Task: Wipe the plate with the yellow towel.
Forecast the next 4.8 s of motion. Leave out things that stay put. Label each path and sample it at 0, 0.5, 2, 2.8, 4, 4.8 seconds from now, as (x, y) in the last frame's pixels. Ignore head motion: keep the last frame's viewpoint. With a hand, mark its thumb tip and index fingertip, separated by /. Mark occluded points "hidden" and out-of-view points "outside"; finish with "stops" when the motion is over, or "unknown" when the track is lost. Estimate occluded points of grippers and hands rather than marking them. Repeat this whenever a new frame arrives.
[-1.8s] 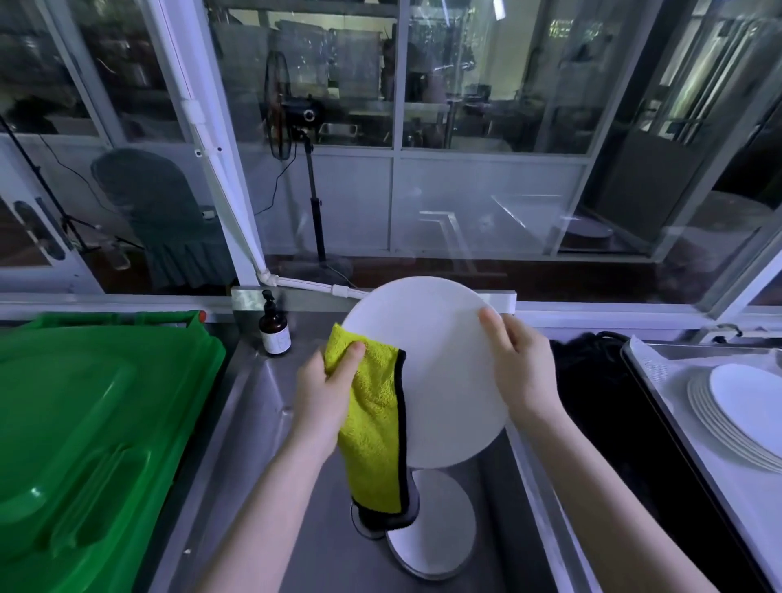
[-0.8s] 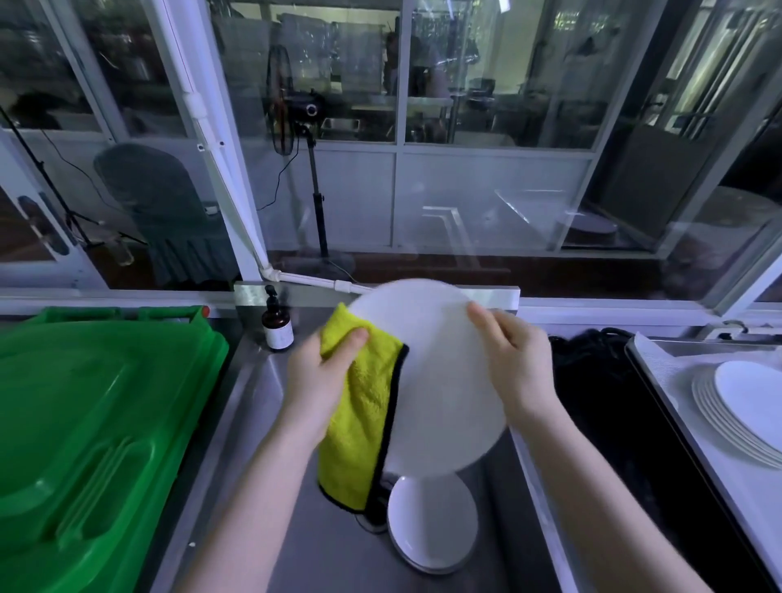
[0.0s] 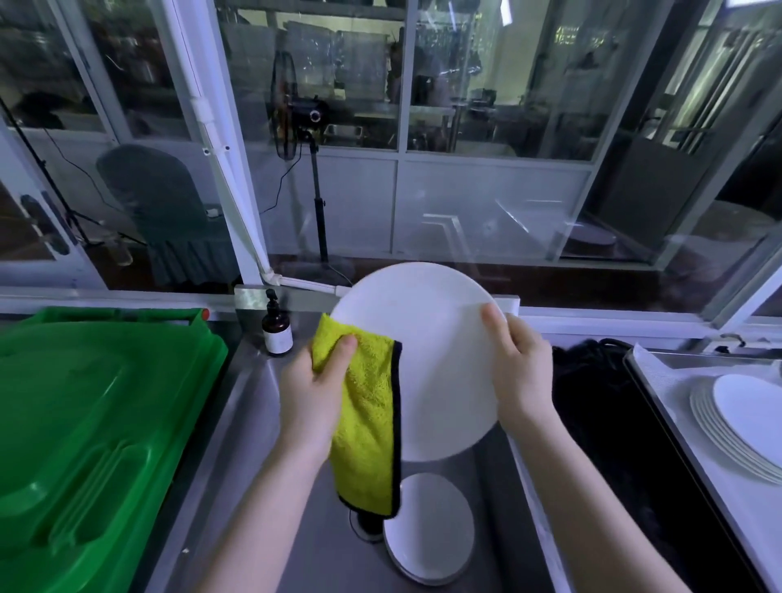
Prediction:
white round plate: (414, 361) (419, 401) (408, 371) (400, 380) (395, 371) (427, 379)
yellow towel with dark backing: (364, 416) (354, 410) (362, 417) (361, 420) (338, 420) (390, 356)
left hand: (349, 332)/(349, 346) (377, 336)/(361, 348) (339, 339)/(342, 353) (345, 341)/(348, 353) (330, 337)/(323, 345) (423, 379)/(418, 343)
right hand: (483, 307)/(493, 352) (446, 317)/(488, 351) (475, 324)/(497, 372) (472, 339)/(464, 375) (423, 422)/(393, 409) (426, 368)/(418, 354)

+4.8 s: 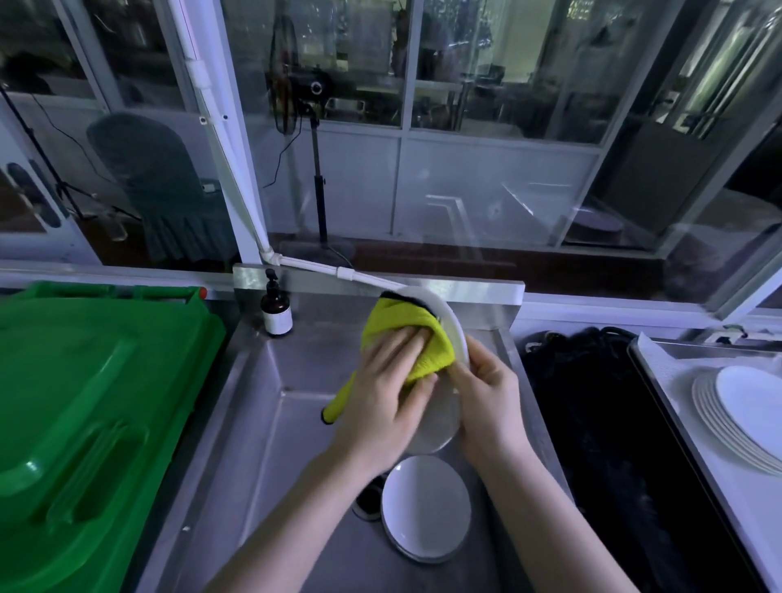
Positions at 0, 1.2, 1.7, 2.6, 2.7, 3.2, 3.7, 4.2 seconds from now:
white round plate: (435, 367) (450, 375) (455, 348) (449, 342) (457, 342) (441, 367) (424, 362) (431, 377)
yellow towel with dark backing: (397, 342) (370, 392) (374, 359) (411, 410) (417, 419) (396, 403) (371, 382) (396, 404)
left hand: (432, 367)/(426, 330) (378, 350)/(378, 320) (385, 352)/(384, 316) (448, 409)/(455, 372) (432, 415)/(437, 381) (398, 365)/(396, 333) (390, 367)/(388, 334) (402, 363)/(398, 327)
right hand: (435, 355)/(427, 341) (494, 364)/(479, 336) (505, 337)/(488, 315) (492, 332)/(481, 314) (502, 328)/(492, 309) (473, 349)/(457, 333) (461, 342)/(445, 326) (458, 361)/(441, 345)

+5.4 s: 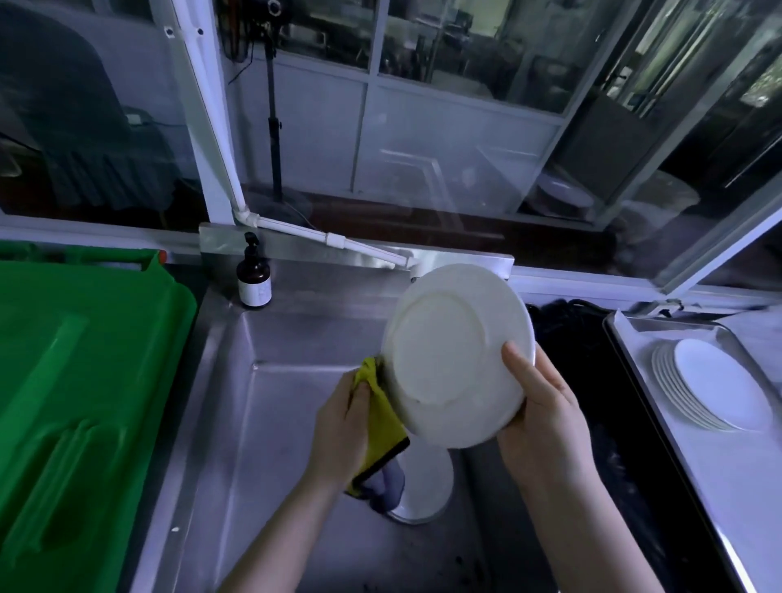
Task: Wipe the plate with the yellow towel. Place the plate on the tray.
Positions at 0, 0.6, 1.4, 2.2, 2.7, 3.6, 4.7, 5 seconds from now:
white round plate: (457, 356) (447, 421) (740, 525) outside outside (725, 382) (740, 385) (740, 385)
yellow towel with dark backing: (379, 434) (335, 453) outside (710, 491) (762, 451) (697, 434) (698, 461) (586, 520)
left hand: (363, 383)/(383, 377) (386, 383)/(382, 403) (644, 502)/(666, 517) (727, 436)/(739, 420) outside/(771, 382) (703, 400)/(686, 365) (688, 398)/(686, 393) (599, 473)/(571, 433)
right hand: (504, 349)/(491, 325) (449, 470)/(425, 437) outside outside outside (763, 408)/(752, 407) (750, 476)/(708, 424) (600, 499)/(584, 478)

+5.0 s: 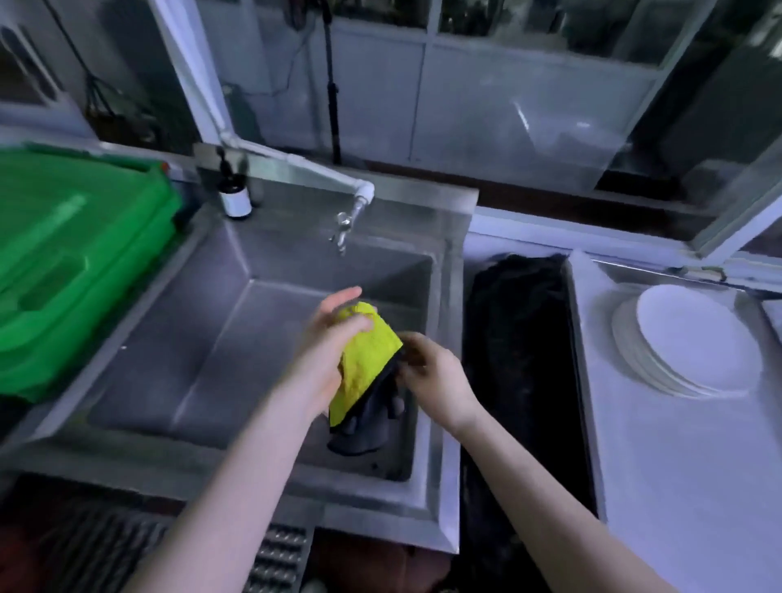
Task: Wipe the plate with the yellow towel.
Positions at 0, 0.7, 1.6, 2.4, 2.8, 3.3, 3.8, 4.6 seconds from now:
yellow towel with dark backing: (365, 373) (282, 326) (281, 364) (299, 391) (290, 377) (258, 368) (233, 279) (260, 218)
white round plate: (352, 376) (352, 376) (352, 376) (349, 375) (338, 350) (297, 318) (274, 291) (291, 206)
left hand: (375, 328)/(366, 293) (266, 304)/(253, 269) (283, 334)/(293, 345) (317, 377)/(327, 367) (306, 361)/(315, 351) (270, 345)/(275, 348) (251, 281)/(245, 285) (272, 250)/(290, 233)
right hand: (400, 367)/(390, 348) (292, 326)/(289, 314) (362, 360)/(365, 365) (370, 397)/(384, 399) (361, 373)/(371, 358) (314, 319)/(315, 289) (302, 303)/(298, 263) (316, 233)/(323, 186)

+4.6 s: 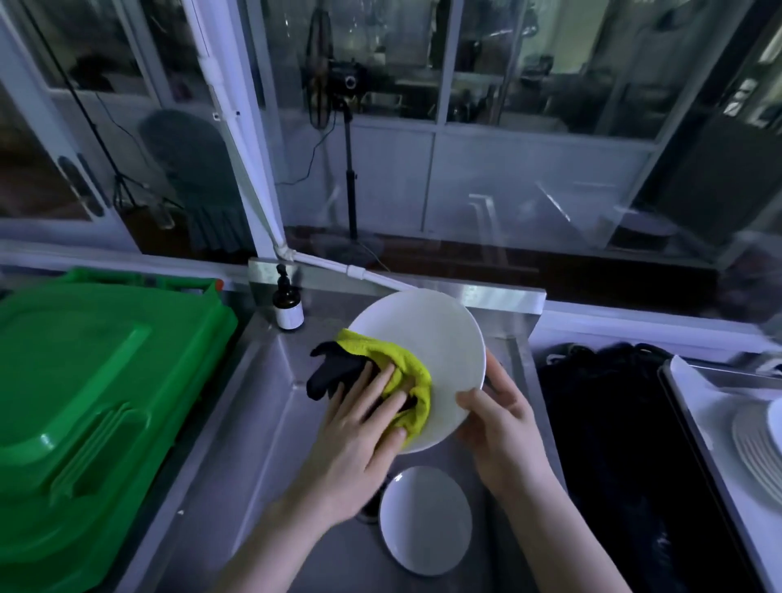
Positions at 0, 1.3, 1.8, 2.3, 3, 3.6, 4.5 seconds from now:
yellow towel with dark backing: (376, 379) (409, 383) (381, 428) (396, 413) (386, 440) (380, 429) (384, 439)
white round plate: (415, 367) (442, 365) (451, 361) (434, 403) (453, 426) (448, 426) (451, 395)
left hand: (402, 424)/(405, 389) (449, 436)/(468, 382) (428, 385)/(419, 328) (466, 355)/(459, 292) (435, 369)/(409, 358) (431, 368)/(418, 358) (385, 343)/(387, 358)
right hand: (454, 403)/(452, 343) (486, 409)/(484, 346) (495, 402)/(497, 336) (474, 436)/(463, 360) (484, 374)/(459, 339) (478, 376)/(450, 344) (504, 330)/(509, 365)

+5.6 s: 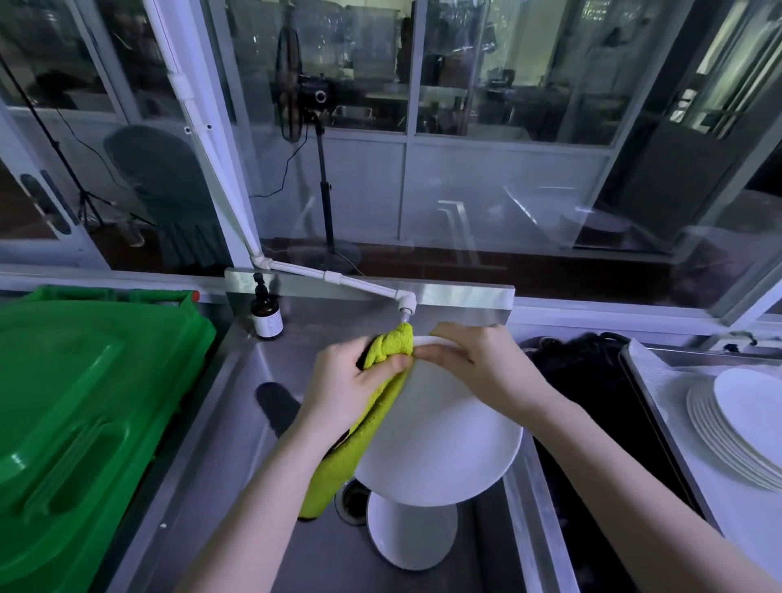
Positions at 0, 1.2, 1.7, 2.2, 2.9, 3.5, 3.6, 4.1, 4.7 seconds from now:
yellow towel with dark backing: (360, 416) (356, 412) (352, 423) (385, 445) (364, 438) (338, 422) (358, 423) (336, 412) (356, 453)
white round plate: (434, 422) (429, 405) (428, 406) (396, 350) (394, 350) (418, 379) (406, 350) (415, 412) (392, 381)
left hand: (406, 353)/(387, 366) (393, 339)/(379, 346) (397, 341)/(386, 341) (323, 337)/(332, 358) (325, 336)/(329, 345) (360, 332)/(358, 341) (336, 334)/(342, 346) (385, 349)/(361, 363) (326, 367)/(329, 376)
right hand: (417, 346)/(451, 361) (415, 329)/(451, 345) (427, 327)/(464, 355) (463, 330)/(463, 374) (470, 312)/(476, 358) (442, 308)/(476, 344) (470, 305)/(460, 342) (416, 343)/(457, 355) (451, 364)/(441, 367)

